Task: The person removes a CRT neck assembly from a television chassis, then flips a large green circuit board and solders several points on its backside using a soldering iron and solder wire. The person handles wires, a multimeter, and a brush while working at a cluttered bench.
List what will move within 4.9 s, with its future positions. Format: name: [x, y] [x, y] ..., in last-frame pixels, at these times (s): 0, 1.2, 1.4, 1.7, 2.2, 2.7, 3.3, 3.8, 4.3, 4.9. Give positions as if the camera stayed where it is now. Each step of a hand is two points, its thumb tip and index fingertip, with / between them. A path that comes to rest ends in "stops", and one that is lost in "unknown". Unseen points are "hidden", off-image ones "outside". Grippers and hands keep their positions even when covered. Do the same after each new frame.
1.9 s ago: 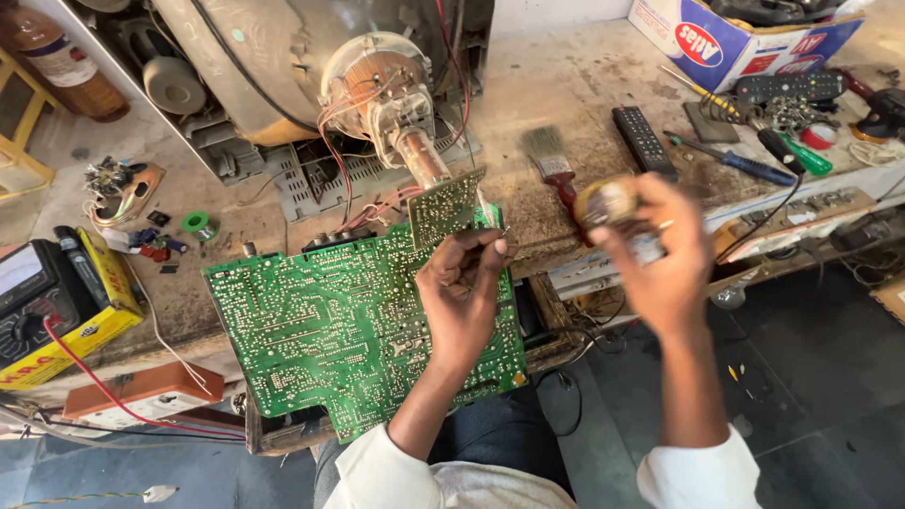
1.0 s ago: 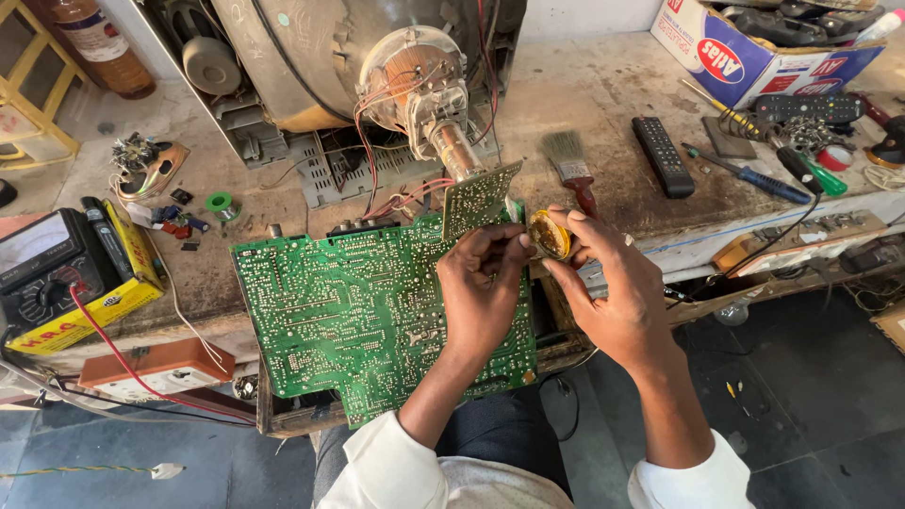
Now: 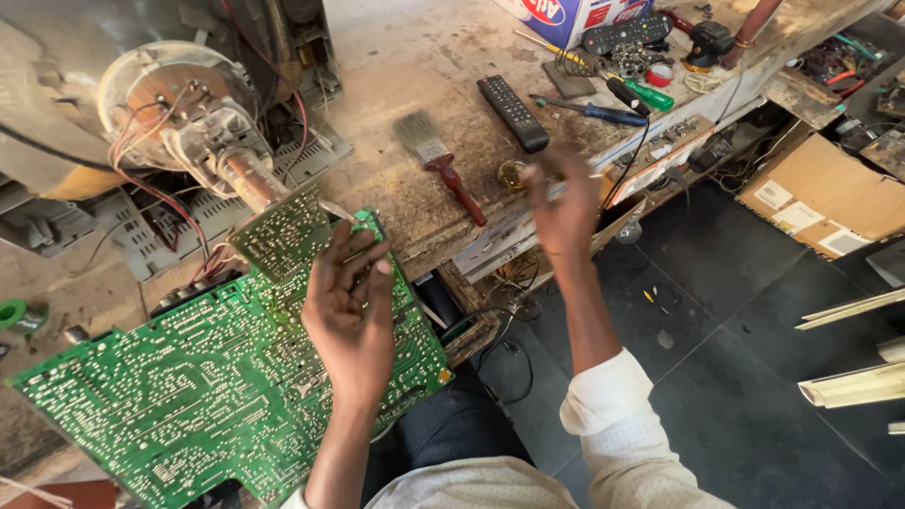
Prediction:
black-handled soldering iron: [617, 88] [665, 104] [658, 154] [555, 246] [524, 248] [524, 265] [512, 271] [505, 272] [498, 269] [504, 278]
blue-handled metal file: [591, 110] [591, 110] [591, 110] [591, 110] [591, 110] [581, 119] [561, 184] [502, 214] [492, 211] [493, 225]
left hand: [380, 271]/[356, 235] [519, 366]/[516, 347] [535, 350]/[528, 323] [566, 285]/[556, 270] [551, 272]/[549, 273] [539, 286]/[541, 288] [512, 290]/[526, 291] [506, 291]/[518, 289] [500, 288]/[507, 285] [502, 289]/[515, 290]
right hand: [538, 168]/[551, 154] [730, 106]/[705, 121] [700, 173]/[686, 170] [594, 276]/[585, 273] [597, 246]/[595, 251] [605, 123]/[608, 103] [575, 201]/[582, 188] [527, 227]/[524, 212] [515, 229]/[516, 215] [505, 231]/[507, 218]

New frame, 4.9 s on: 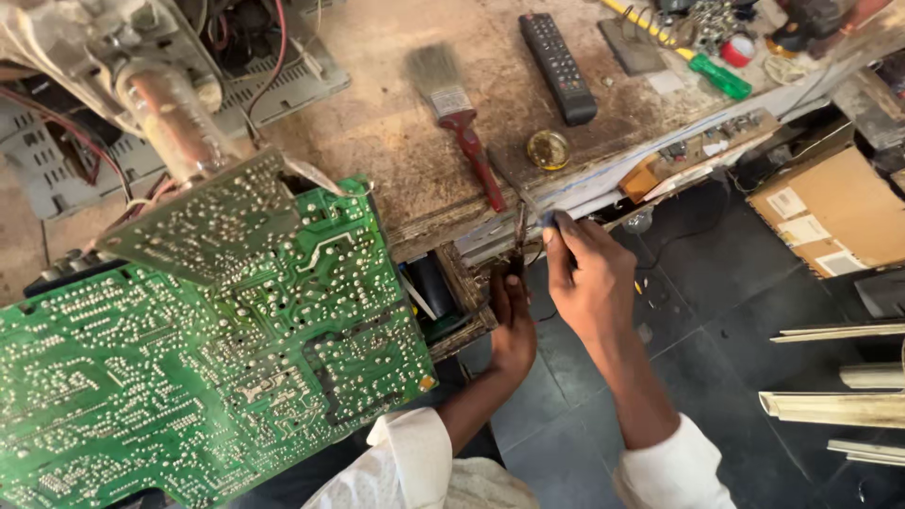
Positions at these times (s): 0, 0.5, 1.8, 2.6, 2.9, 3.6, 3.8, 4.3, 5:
black-handled soldering iron: [516, 257] [522, 252] [530, 261] [521, 246] [519, 248] [509, 239] [511, 248] [506, 237] [523, 256]
blue-handled metal file: [543, 215] [538, 189] [543, 191] [536, 179] [551, 190] [529, 188] [542, 201] [539, 182] [632, 155]
left hand: [512, 270]/[523, 270] [512, 271]/[531, 273] [512, 282]/[547, 293] [515, 273]/[534, 288] [520, 272]/[525, 269] [512, 260]/[514, 251] [511, 263]/[514, 257] [509, 260]/[510, 260] [520, 274]/[532, 279]
right hand: [546, 215]/[550, 198] [553, 208]/[558, 190] [556, 198]/[559, 171] [551, 206]/[554, 184] [561, 211]/[565, 190] [550, 210]/[555, 188] [550, 205]/[557, 187] [549, 203]/[555, 183] [639, 174]/[646, 158]

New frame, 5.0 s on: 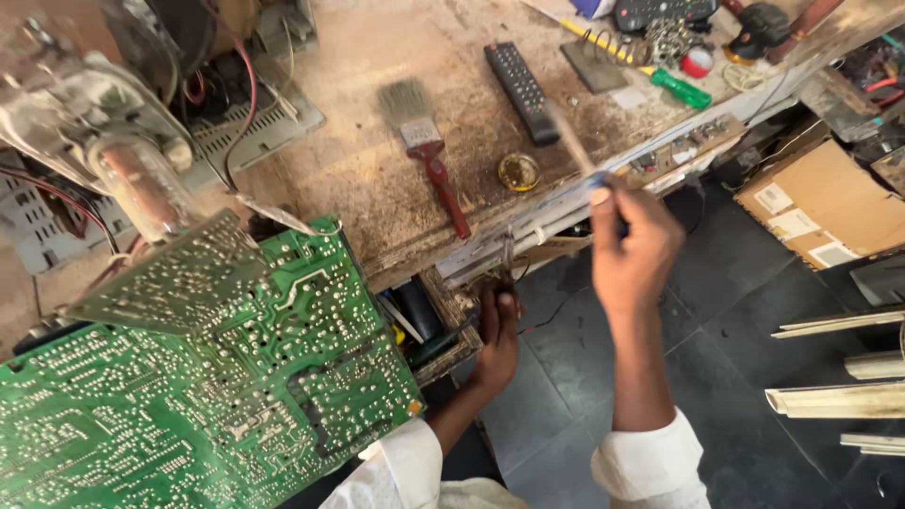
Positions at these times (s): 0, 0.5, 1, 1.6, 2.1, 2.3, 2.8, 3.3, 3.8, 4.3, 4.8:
black-handled soldering iron: [505, 279] [556, 327] [556, 301] [584, 237] [571, 177] [573, 177] [559, 184] [559, 182] [560, 186] [573, 187] [611, 232]
blue-handled metal file: [594, 177] [603, 106] [592, 102] stops
left hand: [502, 296]/[516, 300] [551, 350]/[569, 335] [574, 335]/[560, 334] [586, 398]/[554, 338] [414, 449]/[417, 435] [378, 456]/[380, 442] outside/[292, 493] [309, 479]/[299, 457] [350, 449]/[342, 423] [357, 408]/[350, 372] [374, 303]/[331, 244]
right hand: [597, 195]/[602, 179] [615, 122]/[621, 99] [571, 345]/[590, 325] [592, 257]/[606, 240] [595, 175]/[589, 183] [596, 171]/[586, 187] [586, 176]/[587, 180] [583, 171]/[582, 182] [581, 182]/[585, 178] [602, 188]/[607, 185] [646, 244]/[644, 248]

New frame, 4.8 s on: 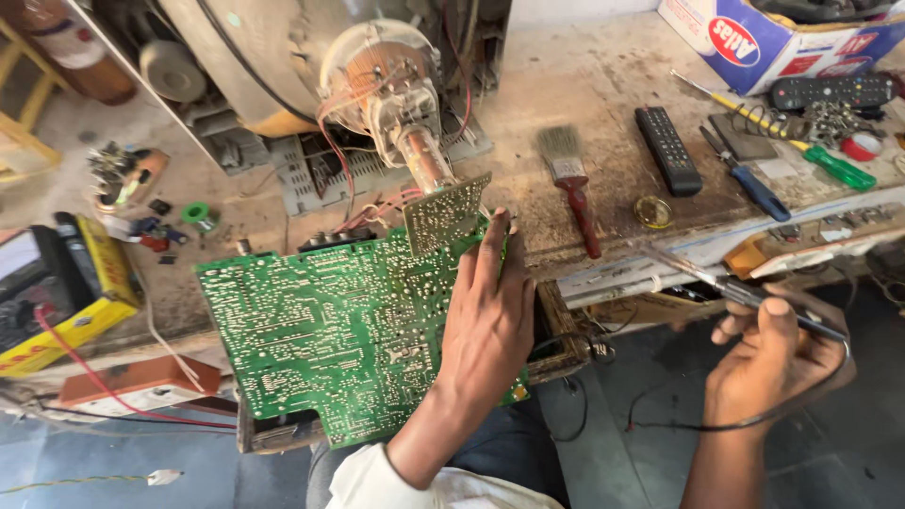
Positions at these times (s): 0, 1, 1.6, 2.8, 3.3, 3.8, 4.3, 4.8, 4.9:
black-handled soldering iron: [735, 290] [691, 324] [702, 330] [696, 329] [690, 332] [691, 328] [692, 332] stops
left hand: [526, 286]/[513, 233] [490, 269]/[480, 255] [519, 293]/[516, 270] [495, 274]/[481, 277] [483, 264]/[472, 255] [478, 263]/[477, 256] [481, 267]/[483, 266] [481, 269]/[478, 267] [485, 272]/[474, 269]
right hand: [770, 306]/[768, 311] [735, 341]/[729, 338] [745, 350]/[735, 345] [744, 350]/[737, 350] [737, 351]/[729, 347] [739, 349]/[730, 345] [741, 351]/[731, 346] [742, 356]/[732, 349] [744, 357]/[733, 350]

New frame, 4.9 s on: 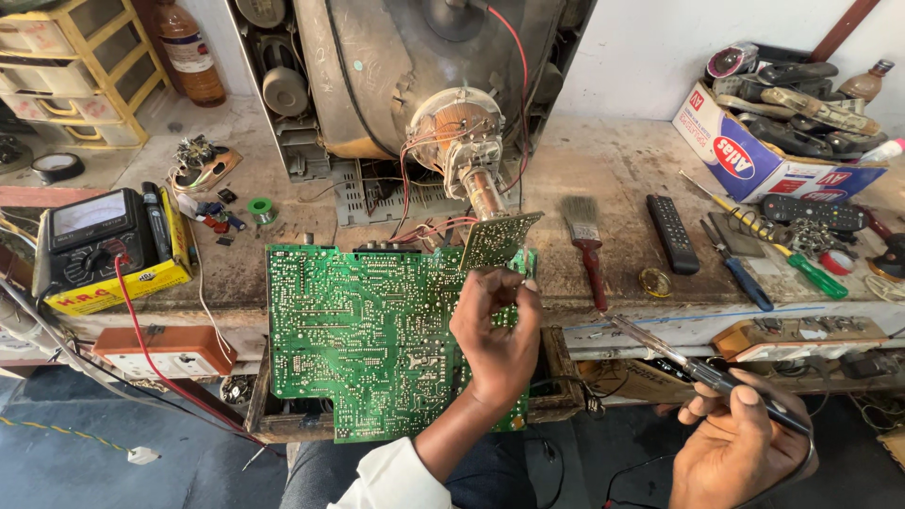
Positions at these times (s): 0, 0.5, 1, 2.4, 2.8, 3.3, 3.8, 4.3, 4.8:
black-handled soldering iron: [699, 370] [706, 372] [707, 373] [612, 304] [613, 305] [608, 304] [601, 306] stops
left hand: [526, 282]/[518, 278] [519, 278]/[513, 272] [516, 275]/[508, 284] [500, 268]/[482, 303] [498, 268]/[479, 302] [499, 269]/[482, 301] [502, 267]/[484, 300] [501, 268]/[478, 307] [501, 267]/[479, 306]
right hand: [744, 394]/[734, 388] [755, 401]/[740, 390] [754, 404]/[739, 395] [651, 332]/[648, 306] [649, 331]/[647, 307] [644, 329]/[642, 305] [631, 334]/[637, 310] stops

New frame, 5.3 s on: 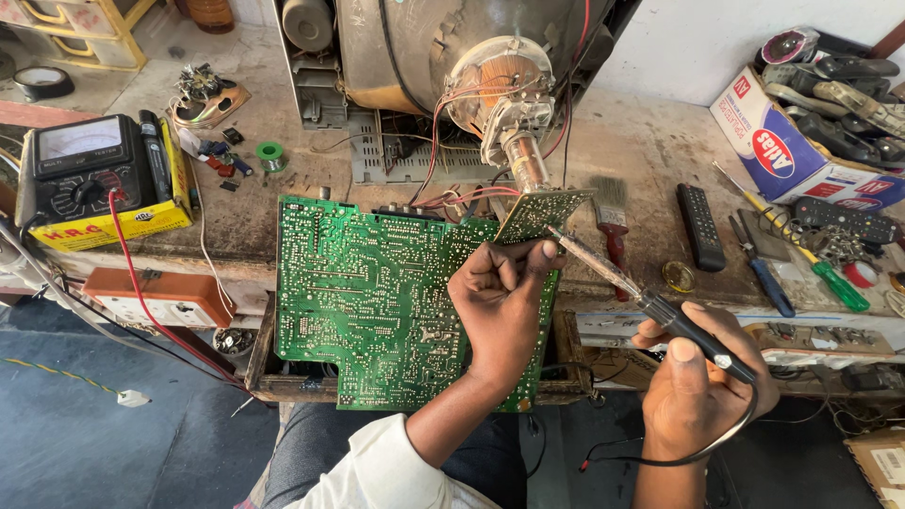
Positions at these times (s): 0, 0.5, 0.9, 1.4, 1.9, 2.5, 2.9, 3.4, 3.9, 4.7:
black-handled soldering iron: [652, 303] [655, 303] [658, 306] [695, 325] [734, 356] [664, 309] [655, 302] [654, 303] [655, 302] [708, 333]
left hand: [546, 250]/[517, 286] [545, 249]/[516, 286] [548, 249]/[518, 287] [553, 248]/[519, 287] [560, 247]/[529, 285] [559, 248]/[527, 287] [557, 247]/[539, 279] [554, 247]/[523, 288] stops
right hand: [683, 339]/[691, 311] [688, 335]/[691, 310] [694, 338]/[697, 312] [734, 370]/[735, 348] [771, 397]/[765, 368] [701, 344]/[705, 313] [691, 336]/[693, 308] [691, 337]/[694, 309] [695, 337]/[696, 309] [744, 373]/[744, 351]

